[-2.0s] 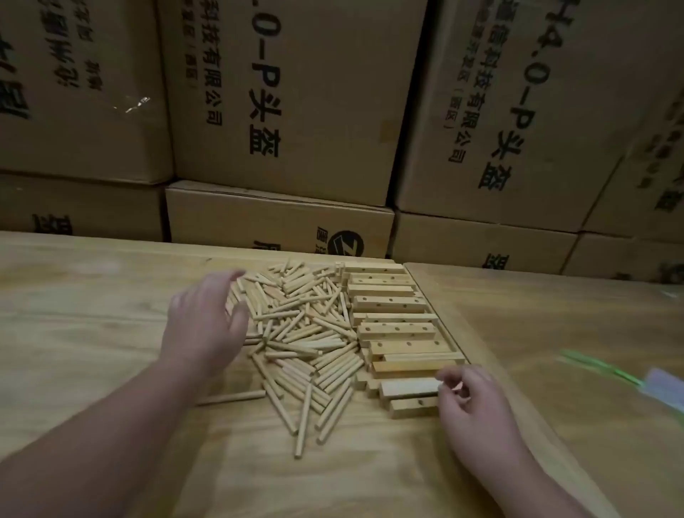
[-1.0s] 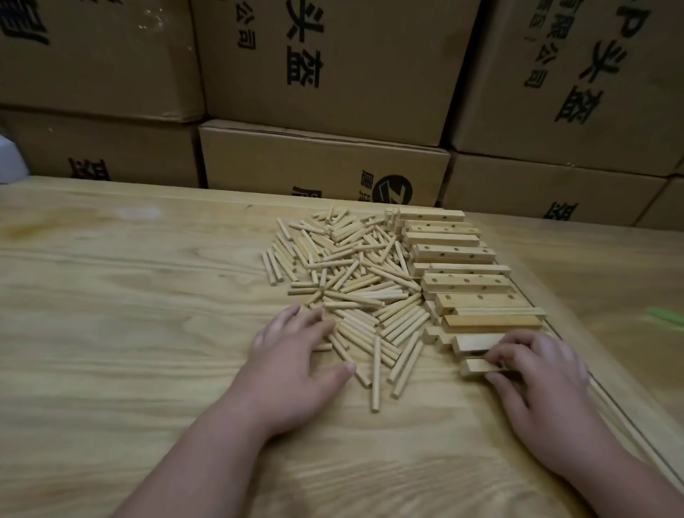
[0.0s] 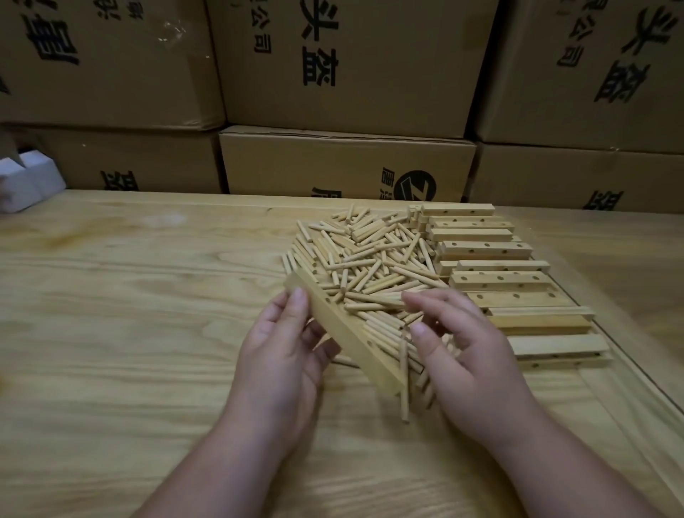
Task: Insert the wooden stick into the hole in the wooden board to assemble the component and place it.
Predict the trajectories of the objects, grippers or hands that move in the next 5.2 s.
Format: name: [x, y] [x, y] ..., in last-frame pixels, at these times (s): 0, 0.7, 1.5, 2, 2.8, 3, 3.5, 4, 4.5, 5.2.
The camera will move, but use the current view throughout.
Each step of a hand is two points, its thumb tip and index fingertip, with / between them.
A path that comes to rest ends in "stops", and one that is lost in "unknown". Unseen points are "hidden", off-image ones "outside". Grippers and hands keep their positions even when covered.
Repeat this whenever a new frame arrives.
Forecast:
wooden bar with holes: [344, 333] [306, 353] [321, 336] [333, 372] [416, 262] [420, 267] [397, 265] [324, 334] [344, 339] [321, 366]
round wooden stick: [404, 381] [411, 347] [420, 306] [414, 327] [452, 298] [447, 302] [438, 303] [426, 302] [405, 298] [409, 304]
left hand: [306, 295]/[318, 283] [303, 290]/[302, 275] [321, 328]/[352, 284] [345, 333]/[383, 318] [331, 340]/[329, 345] [355, 366]/[354, 355] [357, 330]/[355, 298] [314, 298]/[308, 276] [357, 356]/[380, 327] [320, 299]/[346, 296]
right hand: [413, 324]/[398, 297] [387, 370]/[400, 378] [414, 322]/[421, 314] [394, 335]/[383, 328] [436, 301]/[425, 305] [432, 306]/[421, 320] [417, 304]/[408, 316] [430, 319]/[429, 302] [375, 346]/[372, 304] [398, 331]/[405, 302]

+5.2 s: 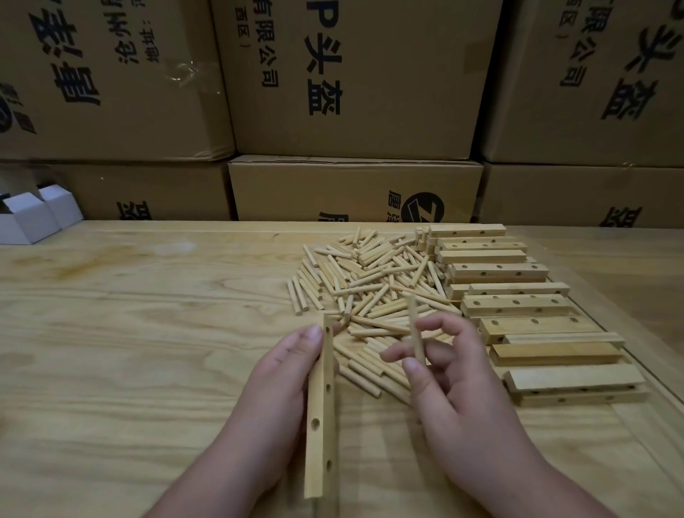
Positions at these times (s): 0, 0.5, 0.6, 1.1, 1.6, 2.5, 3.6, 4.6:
wooden bar with holes: [322, 404] [327, 418] [328, 417] [324, 415] [325, 416] [313, 393] [330, 384] [331, 390]
round wooden stick: [416, 333] [396, 362] [398, 363] [397, 365] [387, 365] [368, 318] [380, 311] [396, 339]
round wooden stick: hidden hidden hidden hidden hidden [429, 397] [393, 347] [376, 395]
left hand: [321, 330]/[349, 325] [332, 336]/[366, 332] [338, 337]/[367, 335] [338, 328]/[370, 336] [338, 336]/[374, 342] [314, 326]/[349, 340] [317, 312]/[359, 325] [338, 332]/[366, 351]
right hand: [406, 363]/[411, 332] [391, 376]/[388, 350] [393, 377]/[390, 355] [394, 377]/[394, 373] [399, 367]/[393, 376] [456, 385]/[418, 372] [402, 363]/[392, 346] [369, 403]/[362, 391]

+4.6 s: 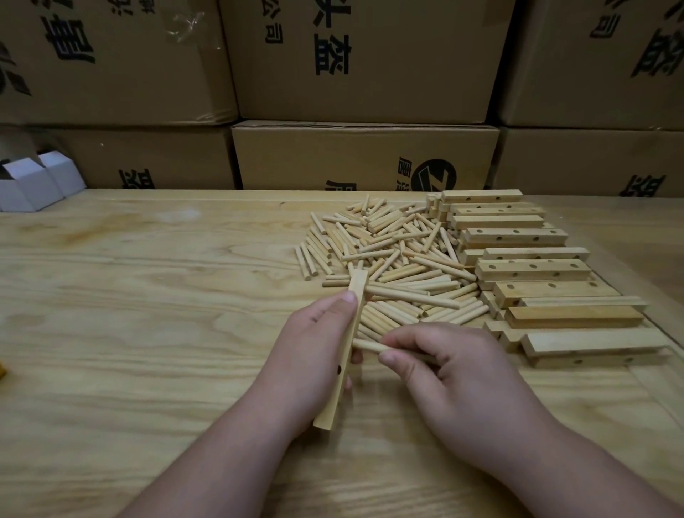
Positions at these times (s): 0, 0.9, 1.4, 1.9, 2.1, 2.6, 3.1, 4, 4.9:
wooden bar with holes: [344, 347] [344, 338] [332, 314] [329, 306] [334, 299] [333, 301] [340, 305] [345, 307] [345, 312]
round wooden stick: [411, 297] [410, 288] [371, 242] [376, 248] [373, 246] [381, 239] [391, 252] [393, 250] [394, 256]
round wooden stick: [391, 351] [388, 339] [375, 284] [381, 288] [382, 286] [384, 282] [392, 297] [396, 297] [396, 303]
round wooden stick: [423, 349] [423, 349] [423, 349] [416, 357] [404, 330] [386, 348] [392, 357] [400, 356] [398, 360]
left hand: [351, 291]/[379, 309] [344, 284]/[378, 317] [324, 278]/[362, 300] [323, 281]/[361, 282] [327, 276]/[361, 279] [323, 274]/[362, 278] [329, 278]/[369, 285] [337, 281]/[369, 286] [336, 280]/[367, 313]
right hand: [384, 359]/[376, 348] [390, 343]/[375, 336] [452, 297]/[435, 297] [420, 349]/[418, 348] [414, 342]/[409, 343] [393, 355]/[383, 352] [380, 369]/[372, 359] [442, 307]/[435, 275] [435, 305]/[426, 296]

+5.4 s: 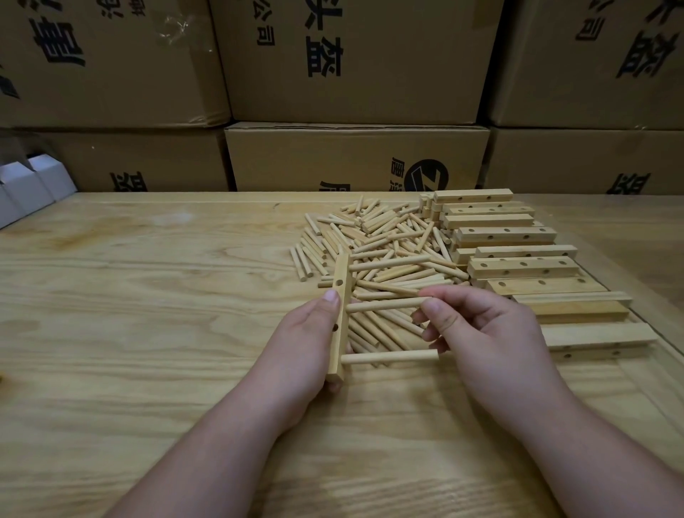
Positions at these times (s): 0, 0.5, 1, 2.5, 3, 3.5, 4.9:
wooden bar with holes: [340, 312] [343, 314] [338, 300] hidden hidden [247, 217] [247, 217]
round wooden stick: [390, 263] [397, 255] [351, 225] hidden hidden [214, 193] [214, 193]
round wooden stick: [390, 304] [392, 301] [375, 259] hidden hidden [242, 192] [242, 192]
round wooden stick: [390, 357] [388, 357] [406, 305] hidden hidden [270, 191] [270, 191]
wooden bar with holes: [591, 335] [591, 335] [591, 335] hidden hidden hidden [508, 314]
left hand: [331, 283]/[364, 317] [334, 285]/[353, 340] [342, 285]/[359, 287] unknown
right hand: [424, 304]/[417, 298] [437, 292]/[414, 293] [444, 291]/[418, 292] unknown

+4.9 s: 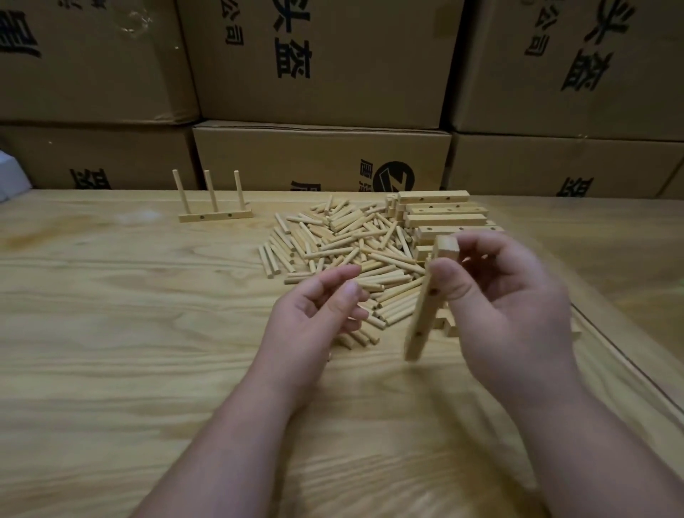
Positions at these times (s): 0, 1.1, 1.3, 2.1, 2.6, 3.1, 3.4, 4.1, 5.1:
wooden bar with holes: [430, 299] [277, 287] [295, 298] [306, 315] [313, 322] [316, 319] [331, 330] [323, 326] [319, 330]
round wooden stick: hidden [339, 273] [362, 259] [378, 262] [366, 279] [367, 276] [386, 281] [386, 284] [383, 287]
left hand: [358, 285]/[360, 272] [257, 261]/[288, 266] [283, 267]/[309, 275] [307, 272]/[326, 274] [313, 274]/[330, 288] [326, 277]/[332, 277] [351, 289]/[354, 276] [323, 272]/[356, 305] [321, 276]/[349, 301]
right hand: [438, 261]/[446, 245] [366, 300]/[363, 298] [388, 284]/[382, 266] [397, 280]/[387, 273] [391, 290]/[382, 283] [392, 287]/[382, 281] [416, 285]/[402, 281] [386, 286]/[385, 287] [384, 288]/[381, 286]

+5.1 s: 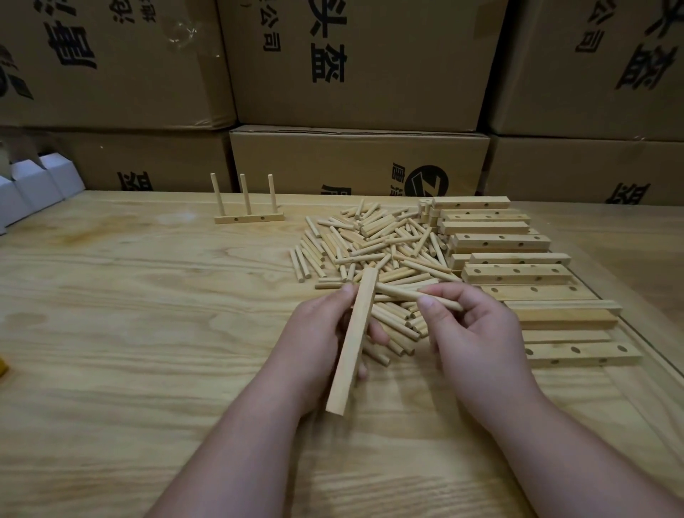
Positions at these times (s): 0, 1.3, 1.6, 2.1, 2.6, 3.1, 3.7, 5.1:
wooden bar with holes: [354, 341] [326, 299] [326, 300] [314, 317] [303, 312] [328, 326] [333, 331] [316, 320]
round wooden stick: [419, 297] [378, 332] [379, 334] [367, 350] [349, 325] [384, 375] [383, 387] [365, 347]
round wooden stick: hidden hidden hidden hidden hidden hidden [391, 291] [353, 293]
left hand: [355, 283]/[383, 310] [305, 263]/[344, 299] [307, 263]/[346, 302] [300, 263]/[331, 270] [283, 265]/[322, 267] [322, 272]/[353, 282] [335, 276]/[344, 252] [296, 259]/[330, 260]
right hand: [421, 299]/[417, 296] [378, 315]/[382, 336] [381, 322]/[383, 336] [401, 313]/[380, 332] [370, 352]/[368, 343] [376, 351]/[384, 350] [417, 297]/[406, 288] [373, 350]/[393, 356]

